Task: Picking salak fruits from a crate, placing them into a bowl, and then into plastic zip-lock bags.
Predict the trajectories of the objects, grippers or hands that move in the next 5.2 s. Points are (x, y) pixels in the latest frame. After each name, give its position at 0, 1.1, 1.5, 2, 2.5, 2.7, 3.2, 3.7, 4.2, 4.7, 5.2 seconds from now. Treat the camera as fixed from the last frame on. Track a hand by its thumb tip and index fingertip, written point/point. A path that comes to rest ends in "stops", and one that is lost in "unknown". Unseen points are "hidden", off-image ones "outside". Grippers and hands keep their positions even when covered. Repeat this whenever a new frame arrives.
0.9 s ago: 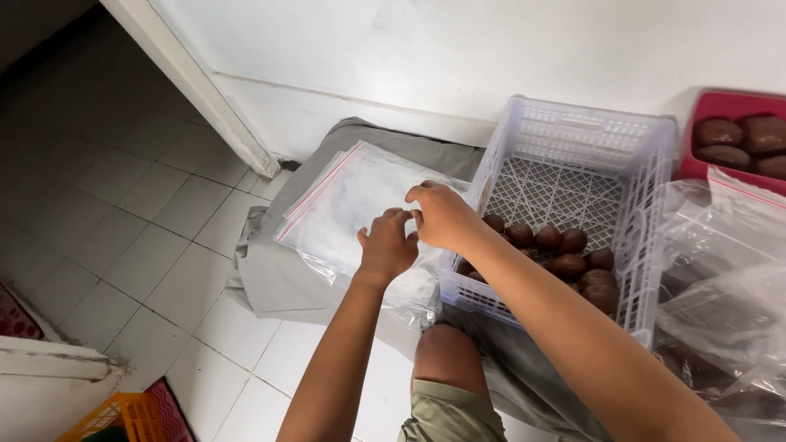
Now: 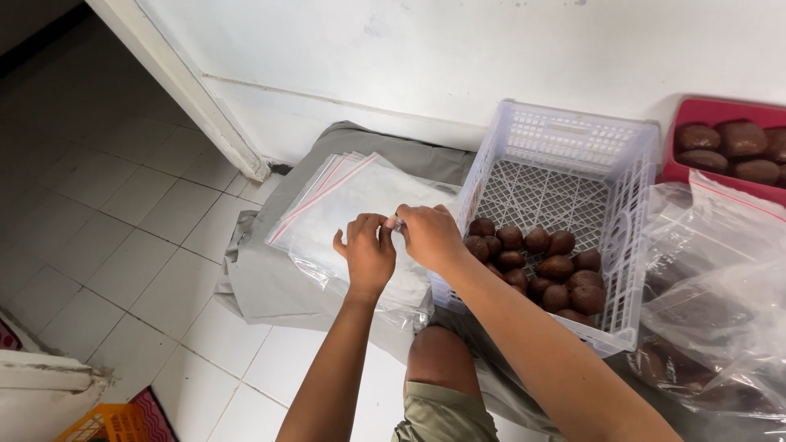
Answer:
clear zip-lock bag with red stripe: (375, 209) (705, 368) (739, 386) (729, 428) outside outside outside outside outside outside outside
left hand: (388, 222)/(390, 230) (472, 319)/(481, 318) (507, 369)/(512, 369) (543, 380)/(559, 389) (606, 414)/(587, 424) (599, 393)/(591, 401) (555, 370)/(572, 407) (673, 435)/outside (564, 406)/(556, 403) (554, 393)/(535, 417) (594, 411)/(576, 384)
right hand: (409, 226)/(404, 227) outside outside outside outside/(629, 435) outside/(663, 430) (775, 438)/outside (681, 431)/(669, 415) outside outside/(777, 424) outside

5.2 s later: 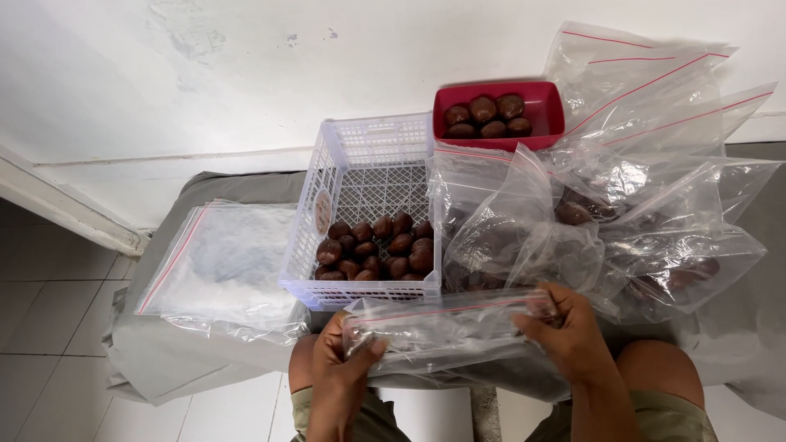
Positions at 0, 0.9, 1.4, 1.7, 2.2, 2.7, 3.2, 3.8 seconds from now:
clear zip-lock bag with red stripe: (452, 334) (465, 326) (446, 329) (437, 329) (457, 314) (471, 325) (450, 338) (457, 320)
left hand: (387, 341)/(374, 326) (386, 333)/(377, 348) (346, 314)/(367, 300) (369, 341)/(354, 315) (370, 319)/(362, 311) (386, 332)/(409, 313) (335, 344)/(362, 323) (367, 319)/(371, 309)
right hand: (514, 317)/(535, 325) (553, 290)/(538, 282) (551, 296)/(534, 295) (509, 347)/(529, 336) (546, 291)/(554, 292) (557, 307)/(543, 280) (547, 344)/(537, 302) (550, 310)/(556, 291)

